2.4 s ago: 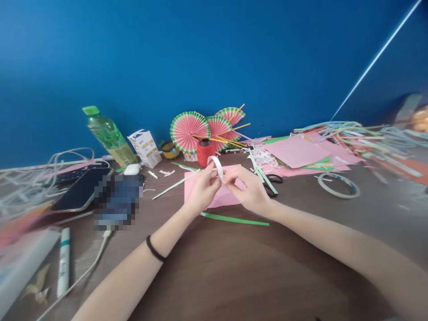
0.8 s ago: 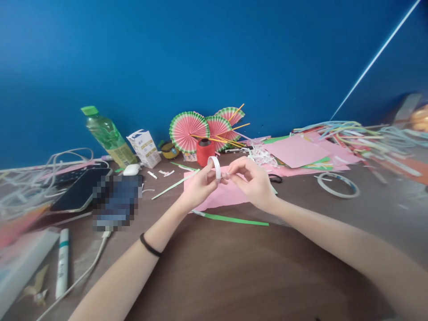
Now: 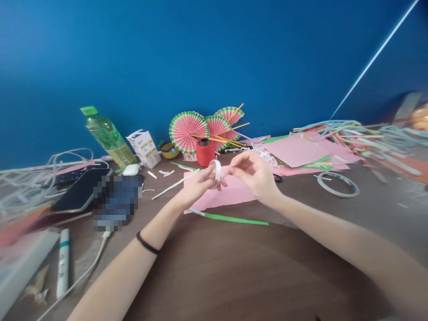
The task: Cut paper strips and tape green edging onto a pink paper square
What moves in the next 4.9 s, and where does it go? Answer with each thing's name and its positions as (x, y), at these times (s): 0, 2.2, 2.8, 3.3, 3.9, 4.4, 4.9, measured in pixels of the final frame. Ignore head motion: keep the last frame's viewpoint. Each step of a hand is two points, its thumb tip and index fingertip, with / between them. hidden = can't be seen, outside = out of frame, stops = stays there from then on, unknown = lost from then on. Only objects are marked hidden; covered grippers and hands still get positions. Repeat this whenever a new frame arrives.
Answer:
white double-sided tape roll: (215, 173) (176, 178) (178, 182) stops
green paper strip: (232, 219) (232, 219) (219, 217) (220, 189) (224, 193) stops
left hand: (220, 180)/(228, 169) (187, 185)/(191, 176) (211, 227)/(216, 221) (227, 191)/(227, 186) (230, 191)/(232, 189) stops
right hand: (231, 169)/(237, 167) (233, 182)/(235, 179) (234, 177)/(236, 174) (232, 171)/(236, 155) (226, 183)/(228, 164) stops

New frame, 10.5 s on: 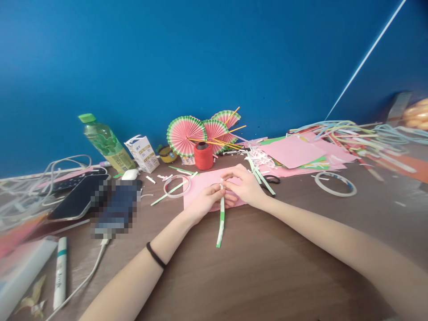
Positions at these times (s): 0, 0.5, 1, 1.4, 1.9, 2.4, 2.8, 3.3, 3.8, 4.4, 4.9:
white double-sided tape roll: (177, 185) (177, 185) (177, 185) (177, 185) (177, 185) (179, 180) (211, 175) (215, 179) stops
left hand: (229, 190)/(231, 194) (229, 190)/(232, 192) (230, 190)/(231, 182) (229, 191)/(233, 194) (216, 197)/(215, 204) (188, 182)/(185, 184) (211, 179)/(209, 181) (212, 191)/(218, 188) (216, 189)/(217, 195) (214, 189)/(221, 190) (219, 183)/(219, 193)
right hand: (224, 182)/(221, 179) (223, 182)/(222, 177) (224, 179)/(225, 177) (222, 181)/(229, 185) (221, 185)/(228, 188) (223, 185)/(222, 171) (225, 189)/(217, 171) (227, 180)/(220, 168) (227, 180)/(222, 165) (225, 183)/(220, 168) (224, 185)/(215, 171)

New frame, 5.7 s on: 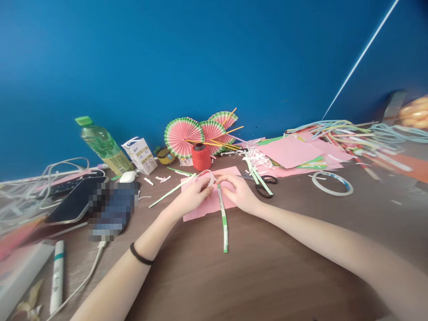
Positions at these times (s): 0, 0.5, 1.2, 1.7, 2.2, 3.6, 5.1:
white double-sided tape roll: (205, 181) (206, 181) (206, 182) (201, 177) (181, 180) (180, 183) (180, 183)
green paper strip: (223, 214) (224, 214) (224, 214) (224, 214) (226, 213) (216, 183) (218, 186)
left hand: (213, 186)/(210, 194) (211, 189)/(209, 197) (209, 188)/(217, 192) (198, 178)/(207, 181) (193, 180)/(195, 182) (209, 183)/(211, 184) (213, 186)/(217, 187)
right hand: (224, 188)/(216, 185) (222, 187)/(219, 181) (220, 187)/(220, 189) (222, 182)/(221, 183) (219, 193)/(214, 173) (216, 184)/(218, 186) (218, 186)/(221, 188)

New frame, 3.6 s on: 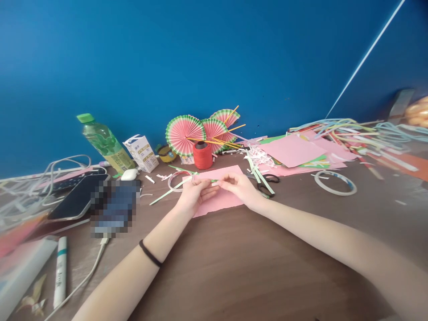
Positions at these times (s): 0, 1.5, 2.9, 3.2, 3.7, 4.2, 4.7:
green paper strip: (218, 181) (219, 185) (221, 184) (222, 183) (228, 180) (229, 183) (230, 185)
right hand: (218, 182)/(220, 184) (220, 184)/(223, 187) (220, 184)/(223, 186) (220, 183)/(222, 186) (222, 183)/(217, 176) (220, 185)/(214, 178) (219, 186)/(218, 188)

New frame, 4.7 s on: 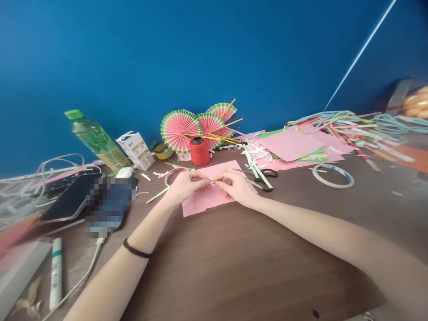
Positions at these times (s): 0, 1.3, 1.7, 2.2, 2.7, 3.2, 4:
green paper strip: (226, 181) (225, 182) (229, 182) (231, 181) (242, 180) stops
left hand: (212, 182)/(210, 183) (208, 182)/(210, 187) (205, 176)/(208, 176) (208, 183)/(210, 186) (209, 185)/(210, 190) stops

